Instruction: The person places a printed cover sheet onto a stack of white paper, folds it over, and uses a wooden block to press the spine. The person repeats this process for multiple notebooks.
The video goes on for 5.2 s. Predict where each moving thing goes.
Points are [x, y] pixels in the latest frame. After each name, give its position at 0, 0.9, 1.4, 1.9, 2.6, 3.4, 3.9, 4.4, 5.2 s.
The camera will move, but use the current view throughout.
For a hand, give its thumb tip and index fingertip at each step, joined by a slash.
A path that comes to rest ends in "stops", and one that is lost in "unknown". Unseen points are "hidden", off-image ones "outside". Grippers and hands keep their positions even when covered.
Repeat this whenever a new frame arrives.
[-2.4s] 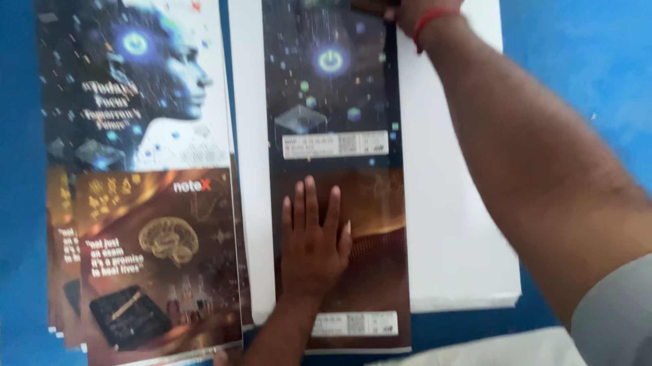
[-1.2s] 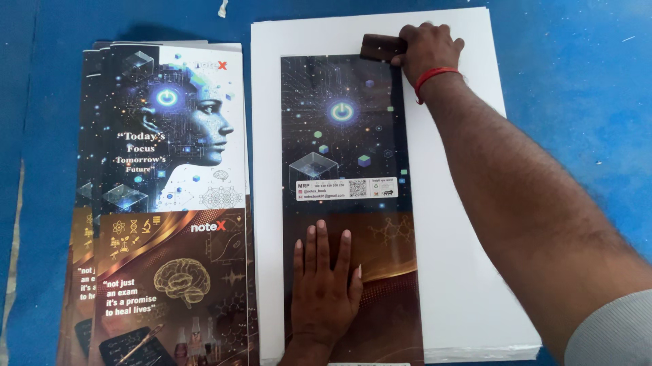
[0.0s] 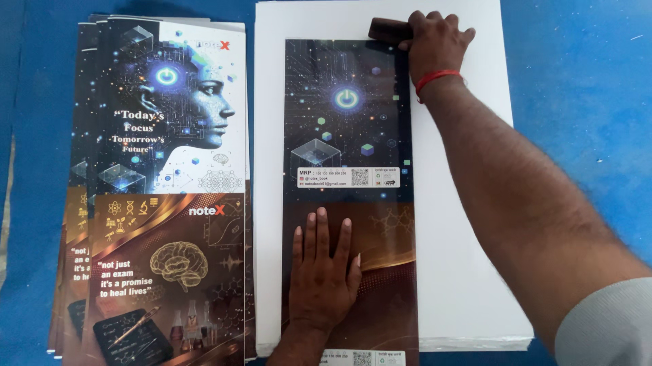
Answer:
dark wooden block: [399, 33] [405, 77] [413, 227] [418, 328] outside [578, 277] [561, 242] [577, 282] [577, 282]
printed notebook cover sheet: [348, 201] [353, 210] [358, 240] [363, 265] outside [161, 195] [177, 202] stops
left hand: [356, 256]/[345, 219] [357, 253]/[346, 216] [357, 233]/[350, 200] [369, 242]/[353, 201] [395, 196]/[363, 184] [134, 143]/[121, 140] [215, 157]/[182, 133] [337, 234]/[298, 179] [339, 234]/[288, 186]
right hand: [405, 38]/[416, 28] [415, 69]/[415, 65] [416, 185]/[414, 180] [410, 254]/[413, 249] [377, 298]/[368, 257] [548, 225]/[551, 216] [546, 210]/[564, 194] [463, 221]/[520, 208] [467, 221]/[518, 203]

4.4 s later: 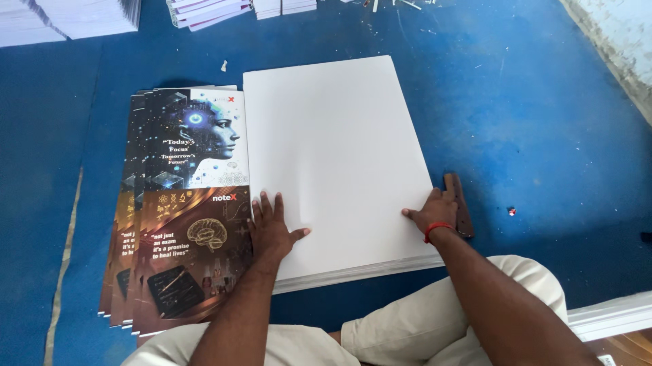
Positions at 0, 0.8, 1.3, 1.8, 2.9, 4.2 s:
printed notebook cover sheet: [336, 163] [336, 163] [336, 163] [338, 163] [342, 176] [332, 167]
left hand: [310, 231]/[277, 192] [311, 229]/[269, 196] [295, 212]/[256, 193] [280, 202]/[250, 195] [283, 219]/[261, 205] [304, 223]/[289, 202]
right hand: [401, 211]/[436, 196] [404, 210]/[432, 191] [406, 200]/[432, 201] [409, 201]/[445, 183] [422, 208]/[438, 209] [428, 155]/[436, 125]

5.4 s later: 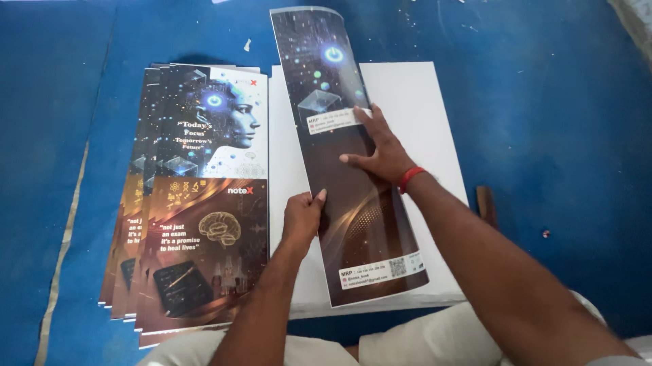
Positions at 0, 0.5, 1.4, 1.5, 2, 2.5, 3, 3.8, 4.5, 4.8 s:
printed notebook cover sheet: [351, 153] [352, 156] [347, 158] [347, 158] [349, 160] [350, 163] [352, 163] [350, 163] stops
left hand: [325, 190]/[324, 213] [297, 208]/[295, 200] [304, 209]/[294, 199] [305, 210]/[294, 200] [307, 206]/[295, 198] [311, 196]/[308, 197] [310, 193]/[304, 194] [309, 194]/[304, 195] [325, 177]/[323, 167] [331, 172]/[326, 149]
right hand: [343, 160]/[357, 105] [342, 172]/[355, 121] [334, 179]/[347, 127] [334, 180]/[348, 128] [333, 180]/[348, 131] [334, 181]/[350, 132] [335, 183]/[355, 136] [333, 183]/[354, 138] stops

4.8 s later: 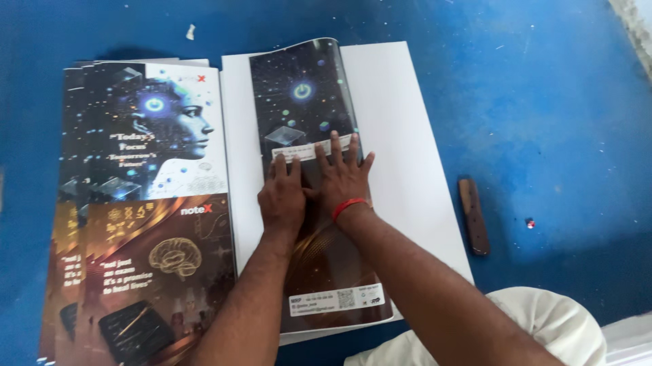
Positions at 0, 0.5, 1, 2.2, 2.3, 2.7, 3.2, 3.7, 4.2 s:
dark wooden block: [473, 217] [456, 182] [418, 158] [350, 159] [351, 163] [359, 204] [367, 239] [368, 248] [372, 268]
right hand: [301, 191]/[320, 142] [444, 183]/[451, 172] [427, 162]/[416, 154] [343, 172]/[335, 159] [345, 172]/[336, 162] [352, 210]/[343, 199] [356, 251]/[351, 232] [358, 260]/[353, 239] [368, 279]/[356, 260]

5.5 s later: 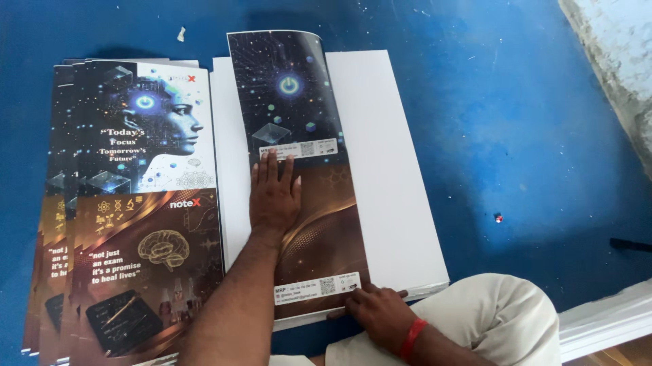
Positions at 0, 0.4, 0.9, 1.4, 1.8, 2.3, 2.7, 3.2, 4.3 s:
dark wooden block: [367, 304] [354, 257] [348, 250] [341, 232] [345, 233] [338, 190] [332, 176] [330, 174] [325, 158]
printed notebook cover sheet: [302, 169] [295, 178] [293, 175] [290, 178] [290, 180] [291, 184] stops
left hand: [299, 179]/[289, 153] [292, 190]/[284, 163] [306, 221]/[300, 195] [305, 224]/[299, 197] [305, 225]/[298, 199] [306, 227]/[299, 201] stops
right hand: [361, 313]/[350, 303] [360, 267]/[349, 253] [355, 261]/[345, 244] [352, 237]/[340, 223] [351, 239]/[340, 224] [343, 201]/[336, 183] [338, 180]/[345, 164] [341, 181]/[346, 168] [334, 166]/[340, 153]

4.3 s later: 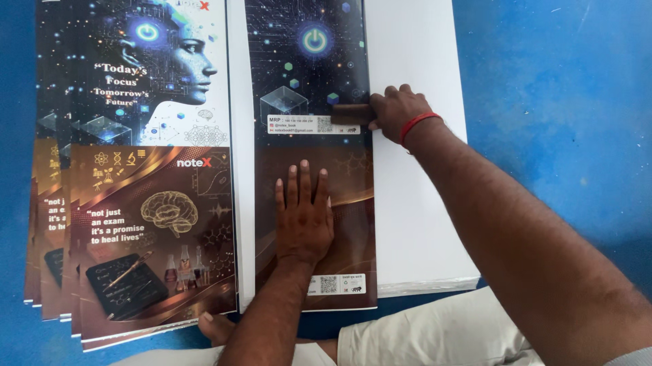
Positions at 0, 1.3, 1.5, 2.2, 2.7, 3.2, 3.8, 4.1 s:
dark wooden block: [361, 114] [360, 98] [360, 97] [360, 94] [360, 91] [357, 88] stops
right hand: [370, 125]/[380, 110] [370, 111]/[378, 94] [370, 110]/[378, 94] [371, 108]/[379, 91] [371, 105]/[380, 88] [369, 102]/[377, 84] [369, 98]/[377, 82] [369, 97]/[378, 79]

